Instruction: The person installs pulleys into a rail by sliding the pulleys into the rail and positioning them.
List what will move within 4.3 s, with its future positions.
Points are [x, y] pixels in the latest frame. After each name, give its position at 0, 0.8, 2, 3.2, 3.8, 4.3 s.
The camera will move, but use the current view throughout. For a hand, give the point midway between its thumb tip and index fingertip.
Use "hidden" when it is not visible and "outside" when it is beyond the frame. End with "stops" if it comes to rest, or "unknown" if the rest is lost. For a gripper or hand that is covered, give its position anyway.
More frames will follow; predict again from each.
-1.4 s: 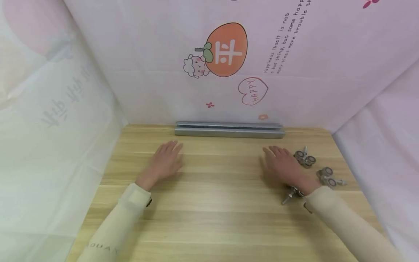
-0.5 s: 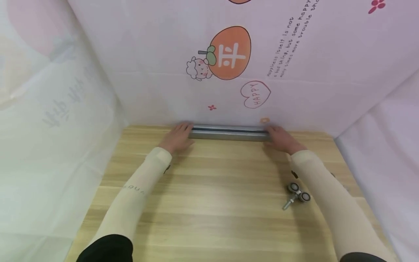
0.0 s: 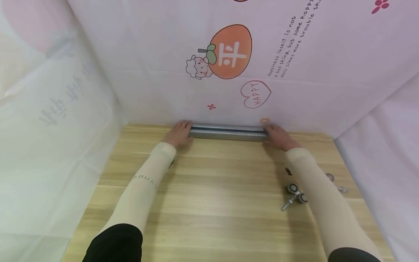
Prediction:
silver metal channel rail: [230, 132] [229, 133] [221, 142] [200, 180] [198, 186] [200, 185]
left hand: [196, 130] [195, 129] [183, 139] [157, 179] [157, 186] [156, 187]
right hand: [268, 134] [271, 133] [267, 148] [252, 185] [251, 187] [260, 184]

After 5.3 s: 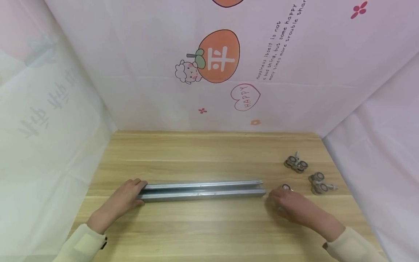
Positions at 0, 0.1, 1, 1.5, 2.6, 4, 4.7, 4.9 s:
right hand: [278, 206] [278, 206] [281, 204] [284, 203] [284, 199] [300, 193] stops

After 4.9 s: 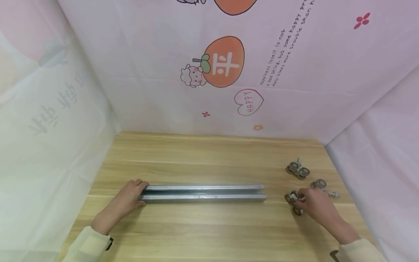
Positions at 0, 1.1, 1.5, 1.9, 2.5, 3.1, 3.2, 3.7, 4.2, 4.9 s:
four-wheel metal pulley with bolt: [295, 202] [284, 197] [278, 194] [273, 193] [271, 193] [269, 193] [268, 193] [266, 192] [264, 192] [258, 192]
right hand: [301, 201] [292, 198] [286, 194] [281, 192] [278, 193] [273, 193] [273, 193] [270, 193] [267, 192] [262, 192]

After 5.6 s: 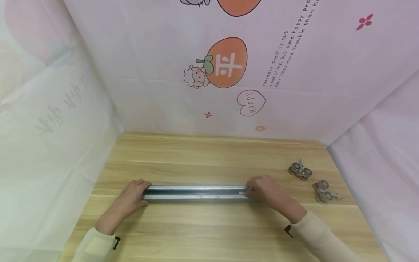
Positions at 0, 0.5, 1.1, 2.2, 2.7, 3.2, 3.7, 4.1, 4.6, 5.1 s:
four-wheel metal pulley with bolt: [247, 191] [235, 191] [219, 191] [202, 193] [205, 191] [204, 190] [207, 191] [206, 191] [204, 191] [199, 191]
left hand: [153, 195] [153, 195] [154, 195] [171, 193] [198, 186] [211, 189] [213, 191] [212, 191] [209, 193] [204, 194]
right hand: [250, 193] [238, 193] [222, 193] [206, 194] [215, 186] [241, 189] [243, 193] stops

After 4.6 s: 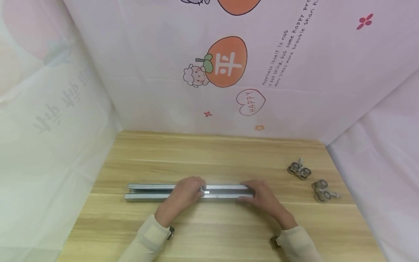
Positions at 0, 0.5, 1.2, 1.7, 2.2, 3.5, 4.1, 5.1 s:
four-wheel metal pulley with bolt: [203, 190] [199, 190] [189, 190] [179, 190] [169, 190] [146, 190] [141, 190] [141, 190]
left hand: [208, 192] [203, 193] [194, 193] [185, 194] [175, 193] [153, 193] [148, 192] [148, 193]

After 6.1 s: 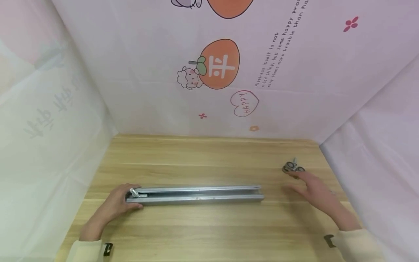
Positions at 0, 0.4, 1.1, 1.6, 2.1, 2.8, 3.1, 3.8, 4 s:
right hand: [293, 180] [318, 177] [331, 193] [328, 194] [327, 194] [330, 195] [329, 192] [325, 190] [326, 189]

